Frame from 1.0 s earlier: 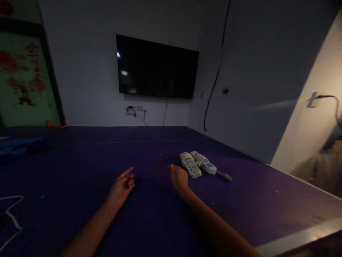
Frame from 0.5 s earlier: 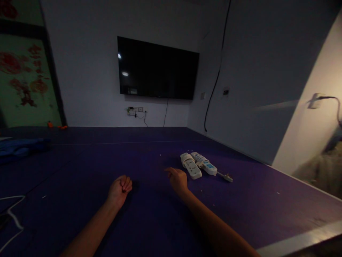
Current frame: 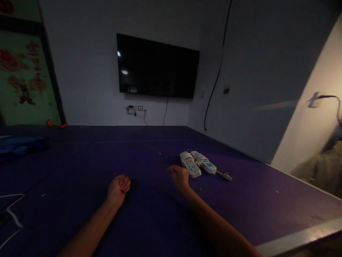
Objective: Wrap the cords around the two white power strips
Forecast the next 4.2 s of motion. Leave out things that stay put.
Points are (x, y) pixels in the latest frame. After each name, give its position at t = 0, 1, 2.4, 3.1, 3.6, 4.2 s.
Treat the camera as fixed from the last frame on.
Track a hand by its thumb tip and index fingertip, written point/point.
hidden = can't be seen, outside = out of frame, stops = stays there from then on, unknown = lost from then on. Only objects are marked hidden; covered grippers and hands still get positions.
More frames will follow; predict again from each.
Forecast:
left hand: (126, 182)/(120, 186) (129, 181)/(123, 180) (127, 178)/(117, 187) (127, 168)/(123, 175) (131, 176)/(119, 181) (127, 169)/(128, 167)
right hand: (174, 172)/(166, 172) (168, 170)/(162, 169) (166, 169)/(164, 174) (166, 168)/(167, 173) (179, 167)/(177, 169) (186, 163)/(191, 154)

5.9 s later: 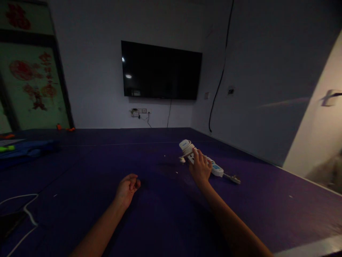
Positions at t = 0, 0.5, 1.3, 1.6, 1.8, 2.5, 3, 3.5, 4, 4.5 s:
white power strip with cord: (191, 153) (173, 163) (157, 176) (153, 175) (151, 174) (147, 171) (165, 180) (165, 184) (149, 170) (150, 170)
left hand: (136, 184)/(135, 178) (141, 172)/(143, 169) (158, 186)/(157, 176) (157, 182)/(158, 178) (155, 180)/(155, 176) (151, 180)/(149, 174) (161, 197)/(150, 167) (157, 199)/(155, 175) (148, 183)/(141, 171) (149, 183)/(141, 171)
right hand: (192, 161)/(194, 149) (173, 164)/(175, 157) (160, 176)/(161, 171) (156, 180)/(157, 168) (157, 182)/(163, 166) (163, 182)/(157, 179) (175, 165)/(175, 168) unknown

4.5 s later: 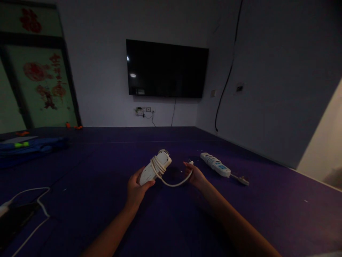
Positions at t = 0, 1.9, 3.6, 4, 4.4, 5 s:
white power strip with cord: (154, 168) (157, 169) (174, 184) (165, 174) (144, 162) (150, 163)
left hand: (154, 181)/(146, 168) (154, 182)/(147, 169) (167, 198)/(166, 179) (159, 187)/(156, 171) (144, 172)/(139, 163) (147, 177)/(141, 164)

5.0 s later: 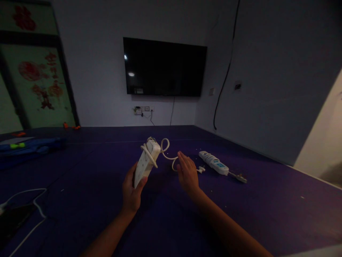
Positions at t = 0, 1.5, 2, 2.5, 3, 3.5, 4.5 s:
white power strip with cord: (147, 163) (131, 161) (142, 160) (172, 185) (159, 168) (122, 158) (166, 179)
left hand: (144, 176)/(139, 164) (133, 169)/(127, 162) (141, 173)/(132, 162) (160, 202)/(157, 174) (152, 182)/(145, 165) (125, 168)/(122, 162) (159, 193)/(158, 172)
right hand: (178, 167)/(175, 155) (171, 176)/(168, 172) (163, 180)/(160, 165) (175, 166)/(171, 169) (180, 161)/(178, 157) (163, 184)/(157, 179) (173, 172)/(171, 172)

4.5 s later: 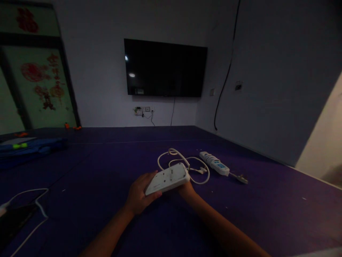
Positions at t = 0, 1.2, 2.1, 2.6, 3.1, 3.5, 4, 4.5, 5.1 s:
white power strip with cord: (167, 180) (135, 168) (138, 177) (128, 179) (132, 177) (137, 177) (139, 178) (135, 177) (133, 177)
left hand: (160, 194)/(158, 173) (130, 177)/(127, 166) (131, 171)/(132, 166) (174, 133)/(166, 122) unknown
right hand: (174, 173)/(172, 173) (205, 154)/(202, 153) (208, 151)/(205, 149) (168, 130)/(163, 132) (162, 140)/(159, 129) (175, 147)/(174, 135) (184, 131)/(178, 130) (191, 119)/(188, 113) (190, 114)/(180, 107)

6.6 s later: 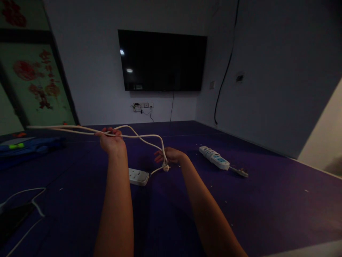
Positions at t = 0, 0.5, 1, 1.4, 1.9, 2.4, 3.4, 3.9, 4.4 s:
white power strip with cord: (135, 176) (129, 179) (127, 175) (127, 176) (128, 175) (154, 159) (177, 151) (180, 150) (192, 156)
left hand: (92, 128)/(104, 131) (85, 146)/(91, 144) (78, 161)/(84, 155) (78, 161)/(81, 156) (76, 162)/(79, 155) unknown
right hand: (158, 155)/(154, 157) (160, 176)/(144, 172) (136, 214)/(123, 201) (131, 220)/(123, 211) (124, 190)/(126, 191) (168, 130)/(167, 134) (199, 130)/(194, 129) (207, 136)/(202, 134) (201, 114)/(195, 119)

